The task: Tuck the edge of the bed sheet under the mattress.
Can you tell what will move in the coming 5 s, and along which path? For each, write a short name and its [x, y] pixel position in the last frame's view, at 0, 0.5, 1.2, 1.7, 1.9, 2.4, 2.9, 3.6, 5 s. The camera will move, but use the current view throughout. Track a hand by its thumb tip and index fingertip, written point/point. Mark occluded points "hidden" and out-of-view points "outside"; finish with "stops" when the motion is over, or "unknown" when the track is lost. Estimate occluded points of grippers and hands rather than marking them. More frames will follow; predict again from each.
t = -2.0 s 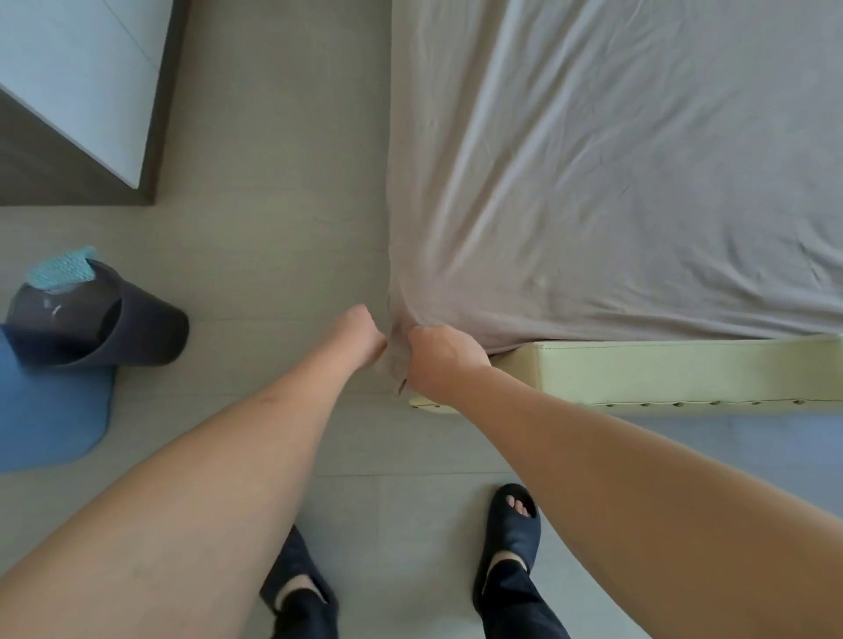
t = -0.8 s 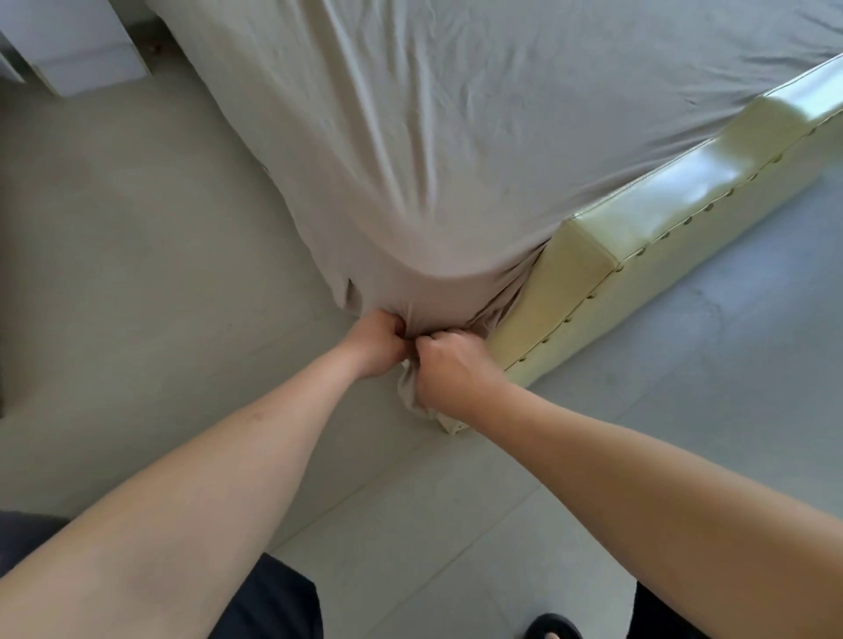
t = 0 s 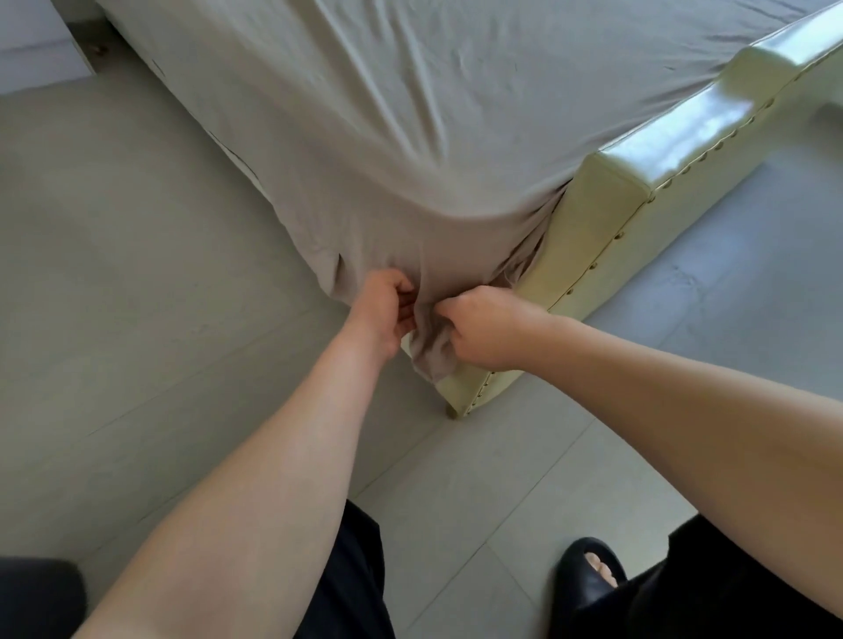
gray-beige bed sheet: [435, 99] [432, 53] [450, 35] [449, 41] [445, 44] [439, 41] [426, 47] [424, 41] [425, 26]
left hand: [408, 295]/[412, 291] [414, 281]/[417, 259] [415, 276]/[414, 251] [397, 274]/[394, 279] [425, 275]/[409, 275] [476, 284]/[440, 193] [473, 282]/[437, 191] [485, 277]/[411, 267] [382, 253]/[391, 253]
right hand: [455, 325]/[451, 326] [411, 333]/[437, 302] [438, 342]/[444, 347] [507, 299]/[507, 291] [498, 290]/[508, 293] [541, 246]/[542, 250] [528, 279]/[528, 284] [490, 300]/[513, 305] [383, 259]/[382, 273]

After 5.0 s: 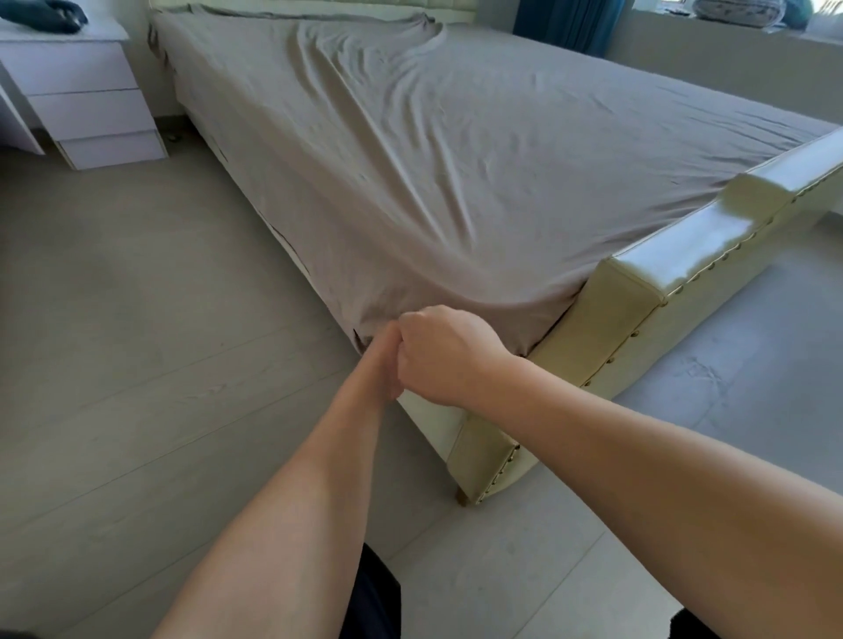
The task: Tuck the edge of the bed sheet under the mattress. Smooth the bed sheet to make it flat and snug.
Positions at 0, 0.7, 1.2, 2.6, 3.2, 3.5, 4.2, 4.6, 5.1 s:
gray-beige bed sheet: [461, 152] [477, 156] [478, 157] [417, 11] [417, 11] [417, 11] [417, 11] [417, 11] outside
left hand: [406, 331]/[415, 333] [412, 314]/[430, 340] [365, 307]/[372, 315] outside outside outside outside outside outside/[147, 15]
right hand: [409, 341]/[408, 354] [426, 304]/[421, 320] [390, 254]/[388, 257] outside outside outside outside outside outside

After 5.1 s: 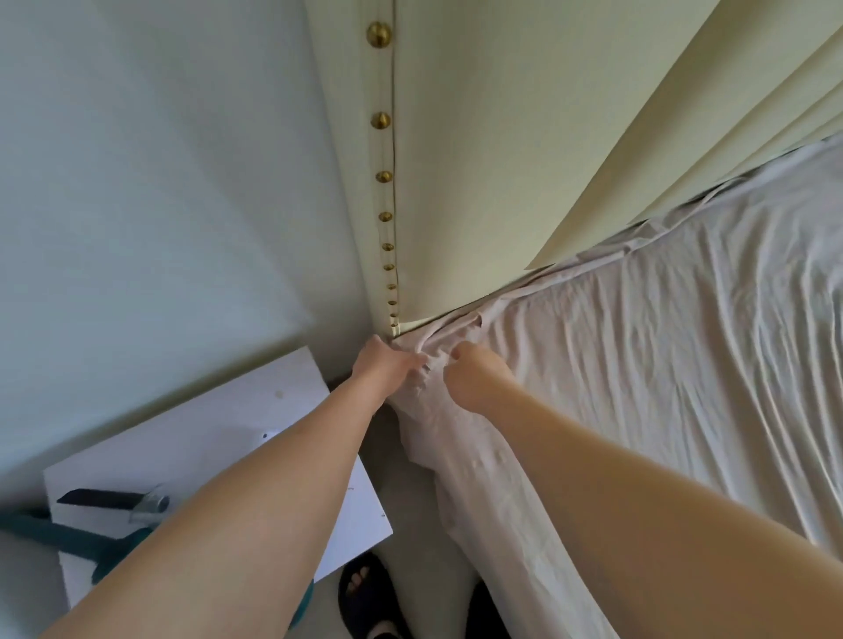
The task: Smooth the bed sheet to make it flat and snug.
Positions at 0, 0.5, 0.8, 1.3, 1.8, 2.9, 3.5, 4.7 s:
gray-beige bed sheet: [659, 382] [645, 367] [629, 375] [593, 372] [593, 373] [610, 341] [605, 337] [651, 322]
left hand: [436, 348]/[383, 343] [342, 348]/[338, 352] [379, 350]/[380, 355] [358, 353]/[351, 356] [361, 346]/[352, 348] [458, 355]/[440, 334] [431, 342]/[424, 353] [504, 329]/[498, 310]
right hand: [462, 368]/[453, 354] [446, 369]/[440, 361] [441, 363]/[439, 368] [391, 342]/[386, 352] [437, 353]/[438, 331] [443, 331]/[444, 332] [441, 331]/[442, 328] [512, 304]/[512, 296]

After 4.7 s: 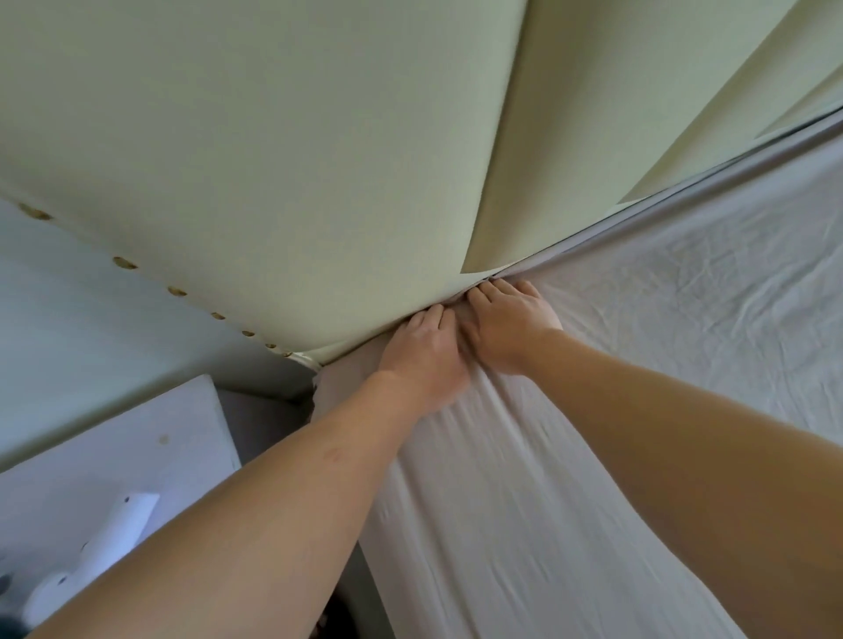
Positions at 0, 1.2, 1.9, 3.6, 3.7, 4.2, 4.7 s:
gray-beige bed sheet: [659, 343] [747, 378] [803, 338] [686, 345] [708, 347] [756, 320] [745, 309]
left hand: [456, 349]/[451, 323] [487, 357]/[472, 335] [519, 374]/[537, 288] [655, 258]/[584, 262] [643, 262]/[581, 260] [694, 266]/[683, 211] [697, 236]/[662, 222]
right hand: [464, 317]/[474, 303] [522, 333]/[510, 295] [589, 294]/[585, 258] [626, 250]/[610, 229] [650, 248]/[634, 218] [722, 202]/[714, 180] [699, 202]/[686, 201]

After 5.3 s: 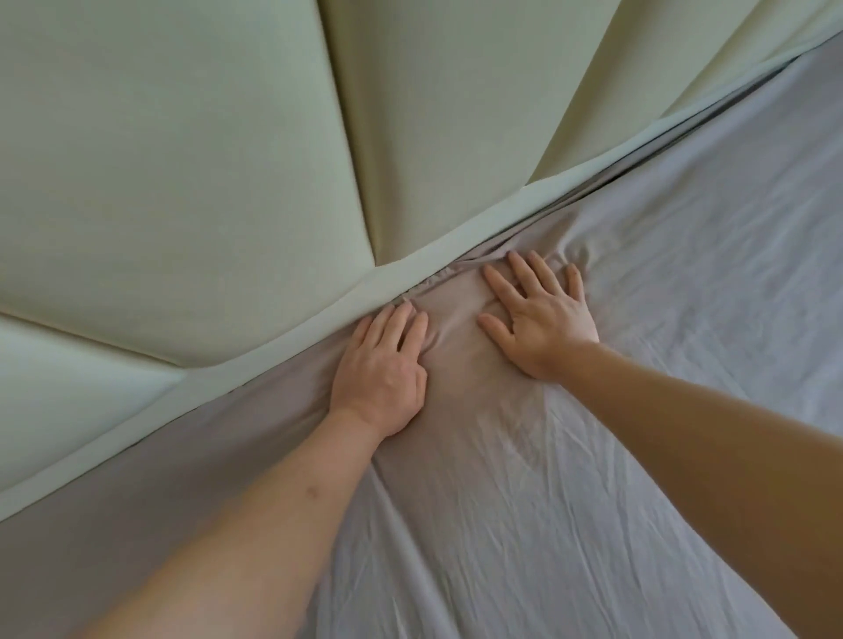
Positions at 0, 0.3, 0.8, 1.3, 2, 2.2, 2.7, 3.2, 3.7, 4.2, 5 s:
gray-beige bed sheet: [527, 435] [542, 450] [568, 402] [583, 362] [578, 356] [573, 358] [537, 360] [564, 351] [569, 349] [605, 351] [706, 276]
left hand: [410, 364]/[416, 318] [443, 367]/[467, 333] [502, 320]/[489, 294] [509, 324]/[484, 271] [501, 326]/[489, 275] [498, 313]/[478, 263] [520, 275]/[514, 289] [540, 262]/[476, 280] [517, 259]/[500, 261] [534, 251]/[484, 270] [642, 209]/[637, 198]
right hand: [485, 312]/[493, 265] [478, 319]/[489, 272] [501, 306]/[492, 266] [518, 241]/[515, 242] [521, 243]/[521, 236] [523, 266]/[517, 258] [494, 269]/[486, 263] [563, 248]/[545, 236] [516, 233]/[524, 224] [593, 237]/[592, 207] [663, 194]/[649, 170]

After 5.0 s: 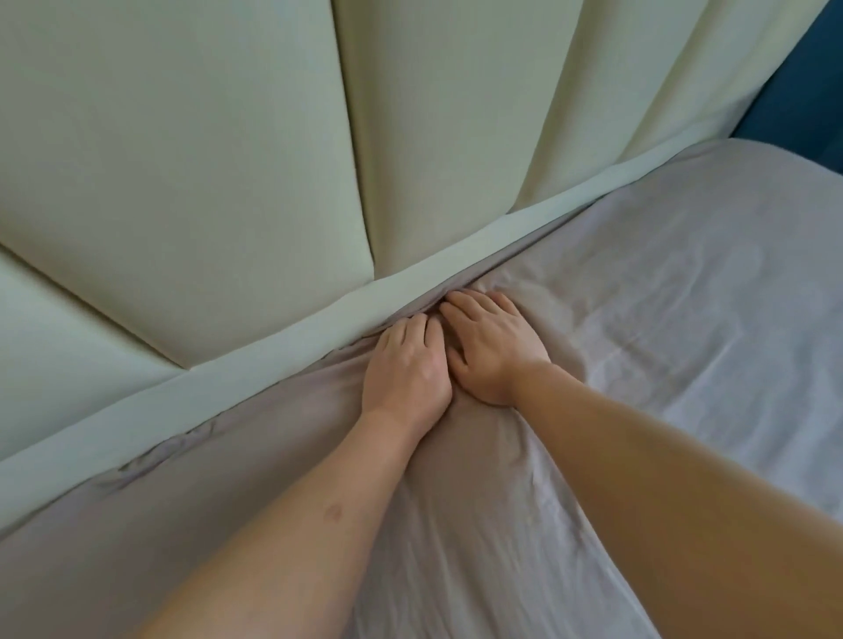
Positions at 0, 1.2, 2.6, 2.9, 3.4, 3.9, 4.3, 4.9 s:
gray-beige bed sheet: [514, 435] [543, 397] [624, 337] [623, 336] [618, 334] [617, 331] [630, 331] [600, 341]
left hand: [429, 353]/[431, 337] [445, 321]/[431, 348] [518, 303]/[506, 265] [517, 302]/[513, 281] [521, 303]/[519, 287] [518, 301]/[520, 282] [532, 288]/[537, 276] [528, 269]/[516, 277]
right hand: [444, 337]/[444, 305] [487, 302]/[483, 295] [543, 252]/[538, 258] [558, 255]/[558, 256] [558, 241]/[553, 241] [558, 233]/[556, 239] [571, 211]/[565, 213] [526, 258]/[528, 265]

